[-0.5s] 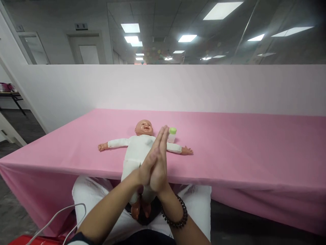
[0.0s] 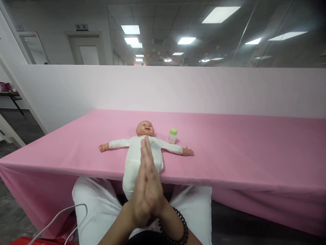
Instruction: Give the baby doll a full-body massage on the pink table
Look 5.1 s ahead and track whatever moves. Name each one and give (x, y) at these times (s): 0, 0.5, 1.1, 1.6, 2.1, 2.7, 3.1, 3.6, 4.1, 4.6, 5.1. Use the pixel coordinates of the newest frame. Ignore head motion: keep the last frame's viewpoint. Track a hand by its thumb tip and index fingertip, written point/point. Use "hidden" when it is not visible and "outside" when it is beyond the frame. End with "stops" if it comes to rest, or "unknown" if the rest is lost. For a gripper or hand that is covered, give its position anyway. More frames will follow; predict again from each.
right hand: (147, 162)/(144, 143) (153, 166)/(148, 146) (155, 160)/(151, 143) (147, 151)/(144, 144) (146, 149)/(142, 142) (148, 147)/(152, 139) (148, 149)/(144, 149) (145, 151)/(147, 141) (153, 148)/(149, 146) (146, 151)/(146, 141) (152, 149)/(149, 145)

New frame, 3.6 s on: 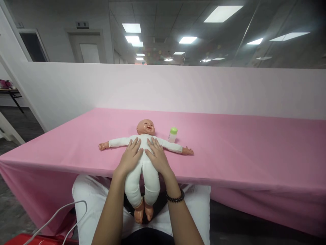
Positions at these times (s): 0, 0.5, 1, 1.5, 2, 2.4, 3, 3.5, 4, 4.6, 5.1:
right hand: (145, 149)/(147, 139) (153, 146)/(149, 145) (146, 150)/(146, 140) (152, 148)/(149, 144) (146, 150)/(146, 141) (151, 148)/(148, 143) (146, 150)/(145, 141) (152, 148)/(148, 145) (146, 151)/(144, 142) (153, 148)/(148, 147) (145, 151)/(144, 142)

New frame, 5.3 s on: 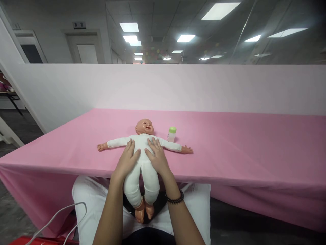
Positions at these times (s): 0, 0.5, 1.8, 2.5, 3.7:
left hand: (139, 149)/(135, 140) (140, 151)/(144, 147) (143, 152)/(145, 144) (142, 151)/(144, 145) (136, 148)/(131, 141)
right hand: (145, 149)/(147, 139) (147, 150)/(143, 148) (145, 152)/(142, 143) (149, 150)/(144, 147) (147, 150)/(155, 141)

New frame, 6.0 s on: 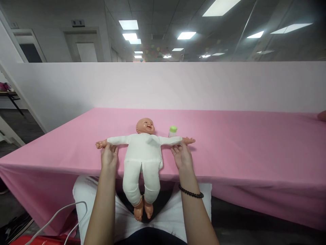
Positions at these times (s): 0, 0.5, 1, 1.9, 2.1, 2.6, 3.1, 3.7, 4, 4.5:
right hand: (180, 139)/(180, 137) (155, 149)/(152, 139) (163, 143)/(164, 134) (166, 143)/(171, 134) (155, 149)/(154, 140) (157, 147)/(158, 138) (179, 145)/(183, 141) (158, 148)/(159, 137) (155, 151)/(152, 141) (176, 143)/(183, 139)

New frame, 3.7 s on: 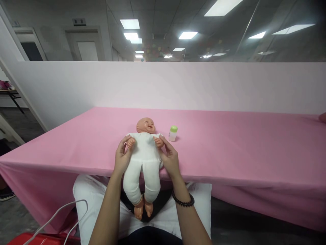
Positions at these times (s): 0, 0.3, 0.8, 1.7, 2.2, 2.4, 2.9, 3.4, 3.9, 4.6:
left hand: (134, 145)/(130, 137) (137, 148)/(135, 141) (113, 144)/(108, 141) (136, 147)/(134, 140) (112, 143)/(109, 140) (111, 145)/(109, 142) (132, 144)/(129, 137) (128, 142)/(124, 137) (111, 144)/(108, 143) (136, 147)/(135, 139)
right hand: (158, 148)/(160, 137) (156, 151)/(152, 140) (177, 143)/(184, 139) (154, 148)/(151, 139) (176, 143)/(182, 138) (180, 144)/(186, 141) (157, 147)/(156, 138) (161, 145)/(161, 137) (179, 143)/(183, 141) (158, 148)/(151, 140)

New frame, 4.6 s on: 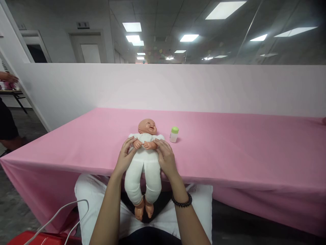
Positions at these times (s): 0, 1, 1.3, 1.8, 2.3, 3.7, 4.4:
left hand: (137, 147)/(137, 139) (124, 142)/(117, 137) (135, 146)/(134, 140) (117, 142)/(112, 140) (115, 142)/(111, 140) (115, 142)/(110, 142) (135, 146)/(132, 139)
right hand: (159, 148)/(153, 141) (172, 144)/(179, 138) (158, 149)/(155, 141) (175, 144)/(181, 139) (180, 144)/(185, 141) (175, 144)/(181, 140) (157, 149)/(156, 142)

